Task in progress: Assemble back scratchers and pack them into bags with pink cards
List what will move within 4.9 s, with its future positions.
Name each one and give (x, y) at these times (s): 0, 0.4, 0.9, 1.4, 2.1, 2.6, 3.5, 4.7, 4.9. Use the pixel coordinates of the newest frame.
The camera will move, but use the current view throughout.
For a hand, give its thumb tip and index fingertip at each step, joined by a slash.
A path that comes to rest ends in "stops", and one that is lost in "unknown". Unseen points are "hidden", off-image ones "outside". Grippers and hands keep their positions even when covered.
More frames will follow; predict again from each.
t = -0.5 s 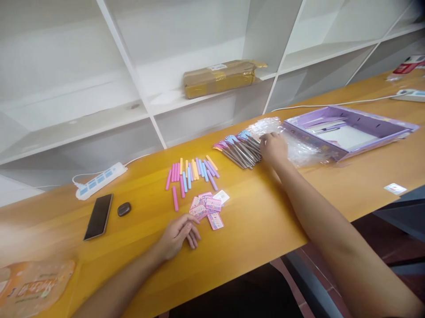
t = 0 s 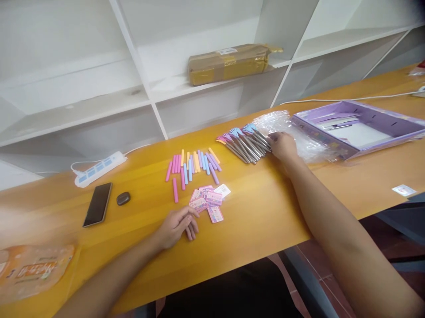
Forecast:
telescopic metal back scratcher with blue claw: (262, 138) (261, 139) (273, 116) (185, 165) (167, 207) (191, 193) (207, 180) (208, 182) (207, 183)
light blue handle sleeve: (206, 163) (206, 163) (206, 163) (201, 183) (193, 220) (187, 204) (194, 206) (196, 209) (195, 210)
left hand: (192, 215)/(197, 220) (193, 215)/(198, 220) (193, 215)/(199, 220) (194, 217)/(198, 221) (187, 218)/(193, 214) (193, 215)/(195, 220) (192, 211)/(194, 223) (194, 214)/(193, 228) (194, 215)/(192, 228)
right hand: (268, 139)/(268, 137) (265, 140)/(264, 139) (275, 123)/(270, 119) (185, 164)/(193, 165) (181, 201)/(187, 203) (186, 198)/(192, 205) (211, 161)/(208, 178) (205, 168)/(204, 188) (203, 173)/(202, 192)

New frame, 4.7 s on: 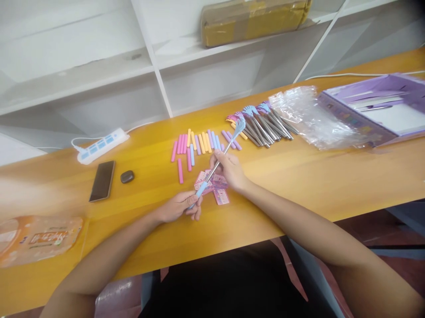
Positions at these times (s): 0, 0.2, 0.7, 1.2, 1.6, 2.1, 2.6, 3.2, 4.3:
telescopic metal back scratcher with blue claw: (218, 162) (218, 163) (216, 165) (210, 166) (208, 168) (209, 171) (209, 173) (206, 175) (204, 174)
right hand: (215, 147)/(212, 169) (212, 152)/(209, 173) (206, 162)/(203, 183) (205, 158)/(199, 176) (212, 151)/(206, 166) (211, 155)/(209, 171) (210, 159)/(207, 175) (207, 164)/(204, 179) (207, 159)/(200, 171)

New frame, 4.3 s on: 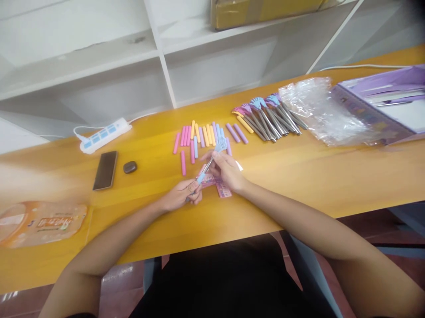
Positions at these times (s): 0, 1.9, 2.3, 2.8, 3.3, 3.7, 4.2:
telescopic metal back scratcher with blue claw: (209, 166) (307, 135) (263, 126) (227, 134) (180, 166) stops
light blue handle sleeve: (200, 179) (196, 198) (165, 168) (174, 174) (172, 172) (172, 172) hidden
left hand: (200, 181)/(196, 193) (199, 209)/(189, 206) (162, 172)/(162, 177) (169, 178)/(171, 184) (168, 176)/(170, 181) (172, 173)/(174, 170) (177, 173)/(176, 177)
right hand: (213, 151)/(204, 163) outside (371, 72)/(366, 80) (286, 64)/(272, 98) (181, 154)/(179, 170) (182, 160)/(173, 168) (180, 157)/(174, 167)

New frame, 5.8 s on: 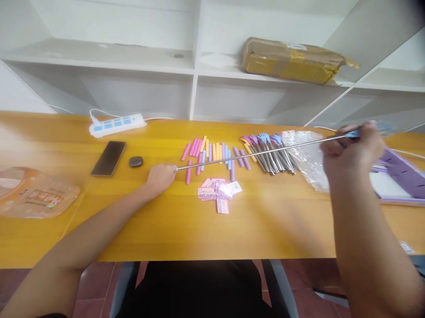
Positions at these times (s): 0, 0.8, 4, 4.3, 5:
telescopic metal back scratcher with blue claw: (269, 151) (181, 166) (202, 149) (175, 159) (182, 170)
left hand: (171, 170)/(172, 175) (170, 170)/(170, 175) (169, 174)/(168, 178) (166, 172)/(162, 175) (174, 176)/(167, 178)

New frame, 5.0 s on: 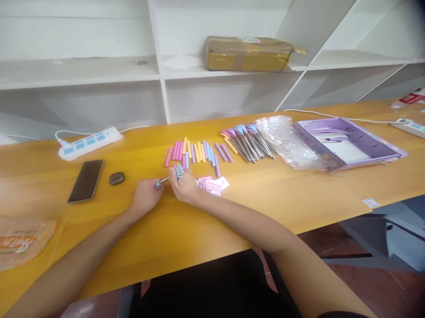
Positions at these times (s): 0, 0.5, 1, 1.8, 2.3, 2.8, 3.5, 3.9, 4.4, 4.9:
telescopic metal back scratcher with blue claw: (166, 179) (164, 178) (165, 174) (167, 177) (167, 174) (185, 181) (193, 179) (238, 155) (207, 181) (205, 183)
light blue handle sleeve: (157, 185) (156, 184) (158, 181) (159, 183) (159, 181) (179, 197) (186, 191) (234, 175) hidden hidden
long clear plastic bag: hidden hidden hidden (292, 140) (297, 137) (191, 150) (154, 183) (139, 176) (132, 174) (135, 174)
left hand: (160, 186)/(153, 191) (162, 184)/(153, 189) (162, 184)/(153, 187) (163, 185)/(155, 188) (165, 183)/(156, 188) (187, 202)/(190, 197) (190, 205)/(189, 209) (172, 185)/(172, 193) (169, 180)/(170, 188) (175, 184)/(175, 189)
right hand: (167, 168)/(174, 181) (164, 167)/(174, 181) (254, 137)/(254, 140) (279, 151)/(286, 150) (305, 136)/(303, 134) (202, 166)/(205, 162) (193, 179)/(192, 182) (239, 149)/(226, 157) (204, 180)/(202, 181) (200, 183)/(198, 184)

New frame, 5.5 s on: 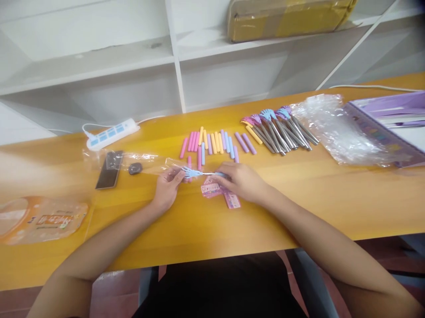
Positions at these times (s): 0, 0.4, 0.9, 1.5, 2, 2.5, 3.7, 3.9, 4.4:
telescopic metal back scratcher with blue claw: (209, 174) (206, 172) (194, 169) (186, 172) (182, 168) (182, 170) (187, 165) (184, 167) (177, 173)
light blue handle sleeve: (221, 175) (221, 173) (211, 172) (200, 175) (200, 173) (198, 177) (205, 168) (202, 169) (195, 181)
long clear plastic bag: (141, 163) (145, 162) (145, 160) (148, 160) (150, 160) (154, 155) (151, 160) (147, 159) (164, 165)
left hand: (185, 172)/(184, 172) (187, 173)/(187, 174) (179, 167)/(180, 170) (187, 173)/(187, 176) (180, 167)/(181, 168) (182, 168)/(186, 170) (164, 158)/(179, 164) (171, 163)/(184, 171) (191, 182)/(196, 190)
right hand: (212, 177)/(217, 179) (213, 174)/(218, 179) (215, 176)/(215, 178) (211, 179)/(206, 180) (217, 177)/(207, 176) (215, 184)/(208, 186) (221, 174)/(223, 176) (219, 176)/(219, 176) (209, 194)/(212, 188)

